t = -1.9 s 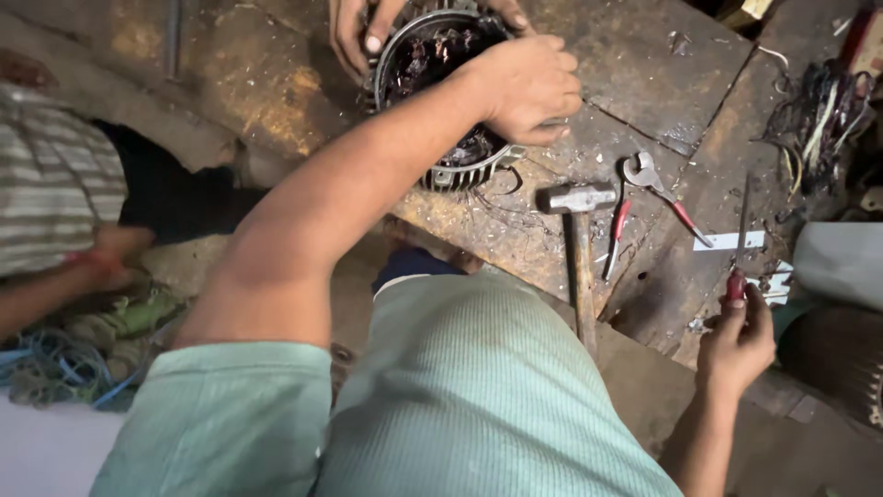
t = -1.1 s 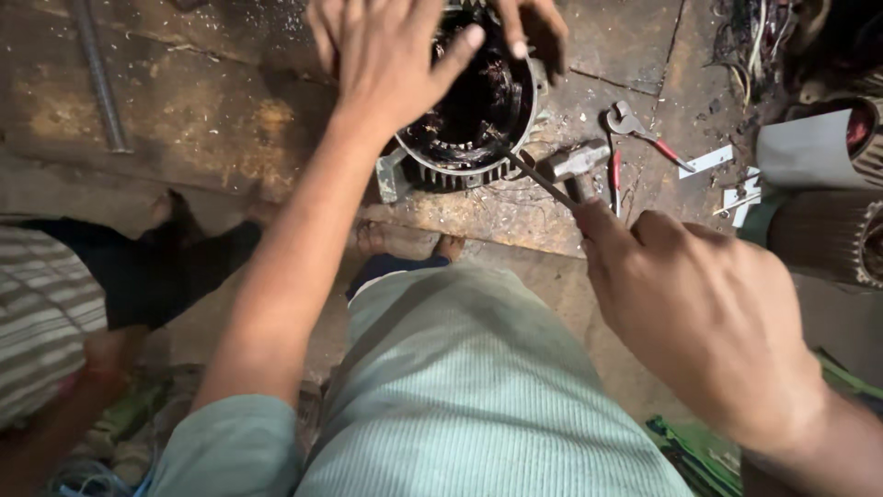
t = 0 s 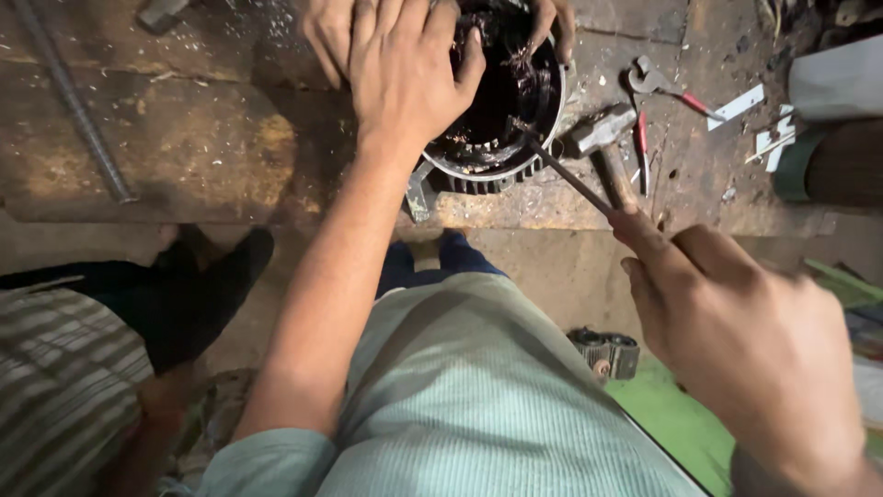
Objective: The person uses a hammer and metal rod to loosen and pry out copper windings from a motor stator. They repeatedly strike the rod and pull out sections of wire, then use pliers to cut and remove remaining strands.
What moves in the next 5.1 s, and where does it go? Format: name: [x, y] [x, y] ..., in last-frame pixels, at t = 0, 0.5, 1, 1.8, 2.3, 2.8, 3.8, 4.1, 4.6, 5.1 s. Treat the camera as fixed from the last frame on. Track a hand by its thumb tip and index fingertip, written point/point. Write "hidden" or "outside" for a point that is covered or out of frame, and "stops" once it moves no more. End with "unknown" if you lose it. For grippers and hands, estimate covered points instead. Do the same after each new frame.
red-handled screwdriver: [607, 210] [627, 219] [575, 229] [545, 185] [681, 155] [697, 83] [628, 191] [633, 195] [743, 82] [743, 82]
red-handled cutting pliers: [651, 97] [651, 97] [651, 97] [651, 97] [651, 97] [651, 97] [651, 97] [651, 97] [644, 51] [627, 57]
left hand: [474, 35]/[450, 12] [480, 25]/[451, 3] [486, 29]/outside [466, 7]/outside [418, 163]/[376, 141] [426, 161]/[398, 153] [583, 214]/[563, 192] [540, 215]/[533, 201] [553, 225]/[547, 211] [558, 197]/[544, 177]
right hand: [654, 272]/[647, 221] [677, 281]/[674, 245] [607, 291]/[611, 253] [541, 222]/[554, 191] [660, 176]/[679, 165] [685, 127]/[722, 99] [618, 148]/[631, 117] [627, 157]/[647, 125] [668, 84]/[684, 52] [628, 68]/[638, 63]

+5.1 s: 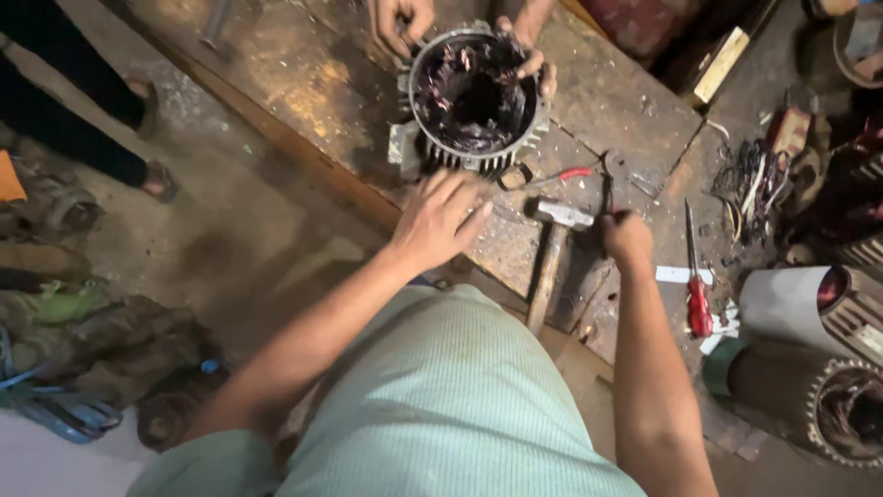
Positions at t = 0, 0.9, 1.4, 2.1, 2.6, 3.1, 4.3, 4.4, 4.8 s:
red-handled cutting pliers: [599, 179] [663, 185] [539, 184] [506, 166] [503, 146] [497, 149] [508, 192] [516, 200] [506, 184]
left hand: [489, 206]/[487, 185] [541, 141]/[536, 101] [550, 102]/[549, 69] [511, 283]/[515, 280] [531, 277]/[517, 266] [529, 278]/[530, 269] [530, 242]/[544, 219] [523, 251]/[541, 224] [520, 222]/[538, 207]
right hand: [603, 203]/[614, 209] [651, 258]/[665, 261] [565, 247]/[581, 238] [552, 187]/[556, 170] [546, 156]/[550, 140] [528, 172]/[535, 148] [503, 268]/[506, 289] [501, 289]/[506, 310] [496, 261]/[492, 294]

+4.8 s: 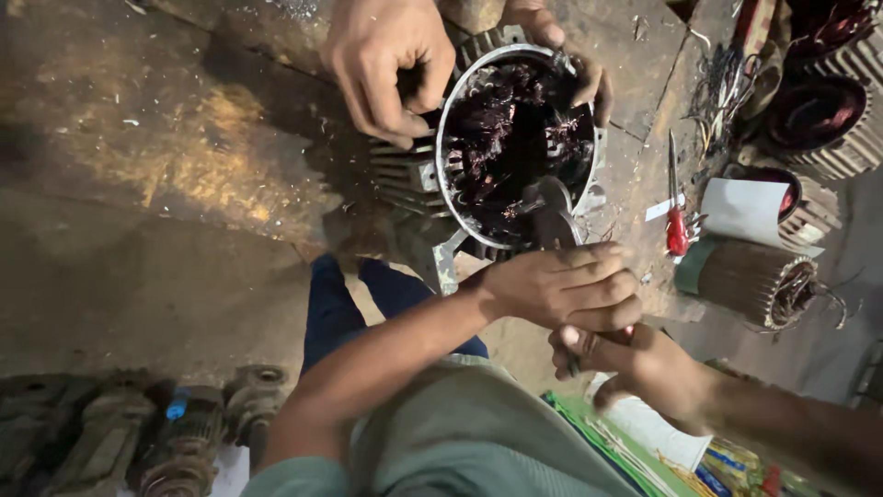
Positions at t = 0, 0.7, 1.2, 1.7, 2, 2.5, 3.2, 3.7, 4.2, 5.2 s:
red-handled screwdriver: [675, 197] [675, 197] [675, 197] [675, 197] [675, 197] [675, 197] [713, 290] [657, 294] [620, 317] [587, 317]
red-handled cutting pliers: [559, 237] [578, 257] [586, 213] [605, 221] stops
left hand: [614, 311]/[639, 297] [555, 264]/[557, 213] [525, 209]/[504, 201] [505, 194]/[477, 118] [475, 162]/[462, 110] [491, 263]/[457, 209] [449, 209]/[427, 169] [442, 209]/[450, 161] [443, 211]/[450, 161] [441, 216]/[456, 167]
right hand: [579, 339]/[565, 354] [567, 305]/[561, 303] [575, 239]/[597, 235] [540, 217]/[612, 145] [497, 180]/[586, 87] [618, 167]/[628, 137] [704, 296]/[712, 269] [709, 315]/[661, 272] [617, 363]/[613, 311] [600, 366]/[595, 318]

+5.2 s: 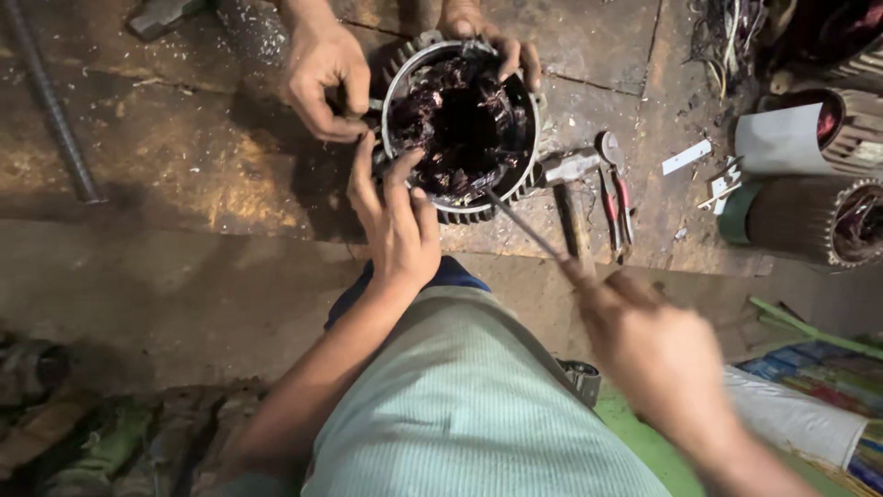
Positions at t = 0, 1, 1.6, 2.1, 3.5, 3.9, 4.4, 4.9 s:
red-handled screwdriver: [559, 258] [527, 147] [642, 169] [669, 152] stops
red-handled cutting pliers: [611, 177] [611, 177] [611, 177] [605, 171] [499, 183] [501, 182] [493, 187] [506, 186]
left hand: [416, 193]/[414, 151] [419, 186]/[404, 149] [445, 182]/[414, 148] [500, 203]/[452, 145] [595, 301]/[575, 280] [558, 312]/[552, 301] [566, 259]/[584, 208] [567, 262]/[587, 226]
right hand: [585, 303]/[575, 261] [546, 190]/[556, 175] [643, 197]/[658, 183] [591, 196]/[607, 184] [548, 175]/[527, 145] [563, 234]/[559, 209] [560, 269]/[609, 309] [574, 269]/[560, 300]

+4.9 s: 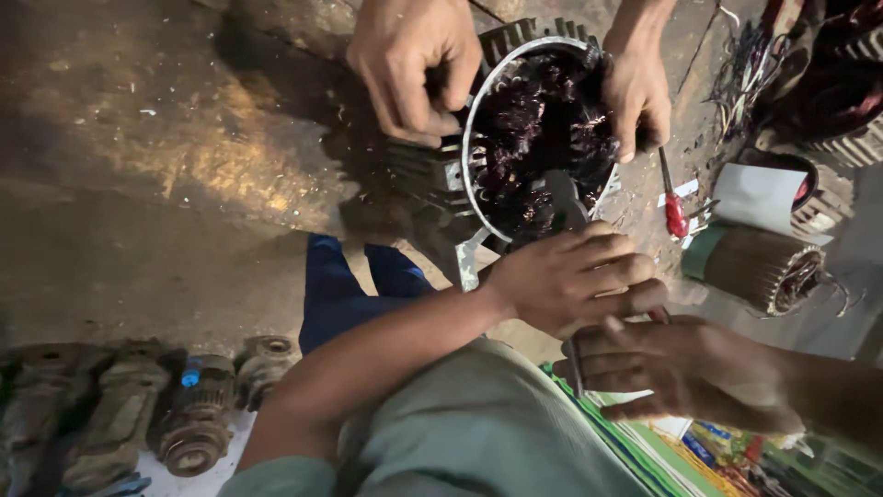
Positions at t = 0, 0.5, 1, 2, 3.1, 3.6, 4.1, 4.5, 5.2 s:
red-handled screwdriver: [669, 191] [669, 191] [669, 191] [669, 191] [669, 191] [669, 191] [669, 191] [669, 191] [709, 202]
red-handled cutting pliers: [570, 221] [571, 221] [567, 220] [566, 241] [605, 162] [626, 156] stops
left hand: [621, 319]/[660, 291] [623, 319]/[658, 293] [619, 319]/[643, 299] [577, 302]/[606, 294] [517, 176]/[527, 99] [541, 220]/[548, 126] [457, 257]/[431, 215] [404, 291]/[371, 260] [490, 275]/[490, 250]
right hand: [622, 325]/[582, 343] [602, 329]/[559, 344] [592, 330]/[564, 351] [535, 311]/[541, 279] [633, 205]/[638, 201] [522, 187]/[651, 90] [526, 174]/[614, 94] [614, 174]/[662, 136] [700, 220]/[703, 210]

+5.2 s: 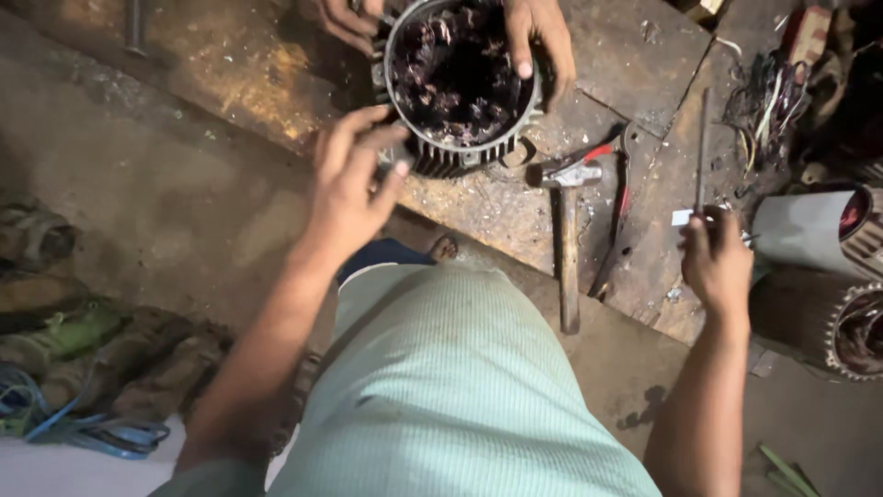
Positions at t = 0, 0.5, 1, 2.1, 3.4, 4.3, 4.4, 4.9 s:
red-handled screwdriver: [700, 196] [558, 180] [508, 193] [495, 225] [501, 249] [652, 231] [653, 215] [661, 188]
left hand: [403, 167]/[396, 135] [457, 157]/[448, 136] [456, 159]/[451, 137] [452, 184]/[456, 126] [451, 189]/[457, 126] [487, 169]/[456, 123] [484, 169]/[457, 124] [451, 130]/[440, 121]
right hand: [694, 218]/[701, 211] [601, 216]/[588, 185] [536, 221]/[526, 187] [494, 288]/[504, 236] [498, 298]/[522, 265] [630, 254]/[662, 245] [630, 233]/[660, 228] [623, 169]/[634, 174]

